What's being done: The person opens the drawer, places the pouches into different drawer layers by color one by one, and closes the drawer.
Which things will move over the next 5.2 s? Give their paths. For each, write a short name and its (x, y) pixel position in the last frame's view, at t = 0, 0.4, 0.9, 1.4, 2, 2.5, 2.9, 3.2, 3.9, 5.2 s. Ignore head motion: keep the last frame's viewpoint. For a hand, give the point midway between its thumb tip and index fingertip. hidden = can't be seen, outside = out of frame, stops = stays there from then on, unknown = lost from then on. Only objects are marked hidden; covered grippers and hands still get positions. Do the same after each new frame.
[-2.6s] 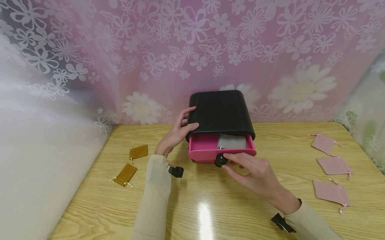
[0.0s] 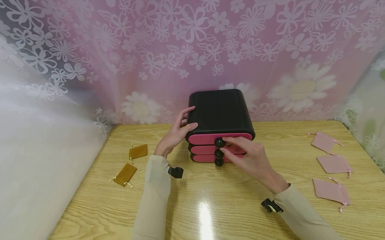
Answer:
pink drawer with black knob: (218, 150) (218, 150) (218, 150) (219, 150) (219, 152) (220, 153) (220, 154) (220, 154) (221, 157) (221, 163)
right hand: (225, 146) (228, 148) (228, 156) (223, 155) (223, 157) (224, 165) (224, 166) (224, 166) (225, 171) (226, 184)

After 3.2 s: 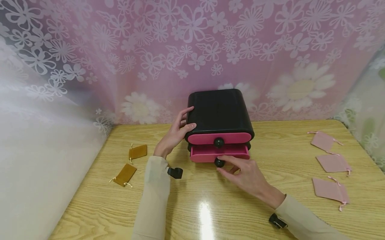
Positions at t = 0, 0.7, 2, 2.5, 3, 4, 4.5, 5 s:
pink drawer with black knob: (220, 154) (220, 157) (221, 163) stops
right hand: (223, 166) (224, 171) (225, 184) (227, 185) (228, 186) (255, 187) (269, 178) (279, 172)

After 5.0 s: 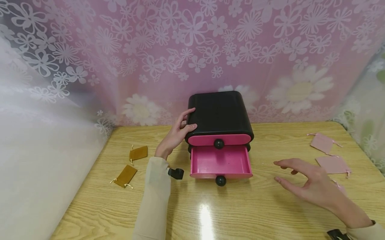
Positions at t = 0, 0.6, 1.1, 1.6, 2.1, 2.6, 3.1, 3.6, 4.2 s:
pink drawstring pouch: (339, 189) (339, 189) (339, 189) (339, 189) (339, 189) (330, 190) (331, 191) (329, 191) (323, 188)
right hand: (278, 173) (299, 171) (315, 173) (332, 175) (334, 182) (334, 184) (334, 185) (333, 186) (331, 184)

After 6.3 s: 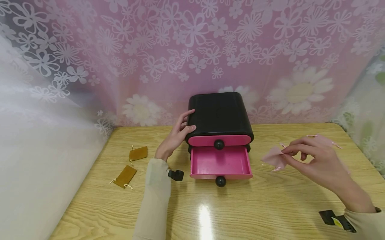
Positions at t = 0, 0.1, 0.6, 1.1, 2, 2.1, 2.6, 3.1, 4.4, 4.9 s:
pink drawstring pouch: (275, 158) (272, 157) (255, 155) (242, 155) (228, 162) stops
right hand: (289, 158) (285, 157) (269, 155) (253, 155) (239, 162) (238, 163) (238, 163) (243, 162) (269, 164) (282, 165)

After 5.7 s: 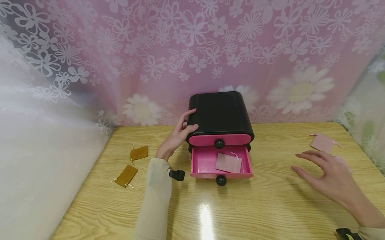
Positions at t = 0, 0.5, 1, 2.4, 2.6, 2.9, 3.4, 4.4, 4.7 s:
pink drawstring pouch: (343, 163) (343, 163) (343, 163) (343, 163) (343, 163) (335, 166) (335, 167) (331, 174) (328, 173)
right hand: (298, 163) (309, 160) (322, 156) (341, 158) (341, 159) (341, 160) (342, 163) (340, 164) (336, 161)

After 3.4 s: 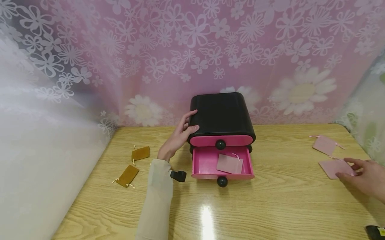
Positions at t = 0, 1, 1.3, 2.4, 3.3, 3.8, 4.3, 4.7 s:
pink drawstring pouch: (337, 169) (333, 176) (330, 174) (312, 166) (297, 159) (285, 158) (270, 157) (258, 158)
right hand: (344, 164) (342, 166) (338, 163) (324, 158) (308, 153) (295, 152) (283, 152) (273, 152)

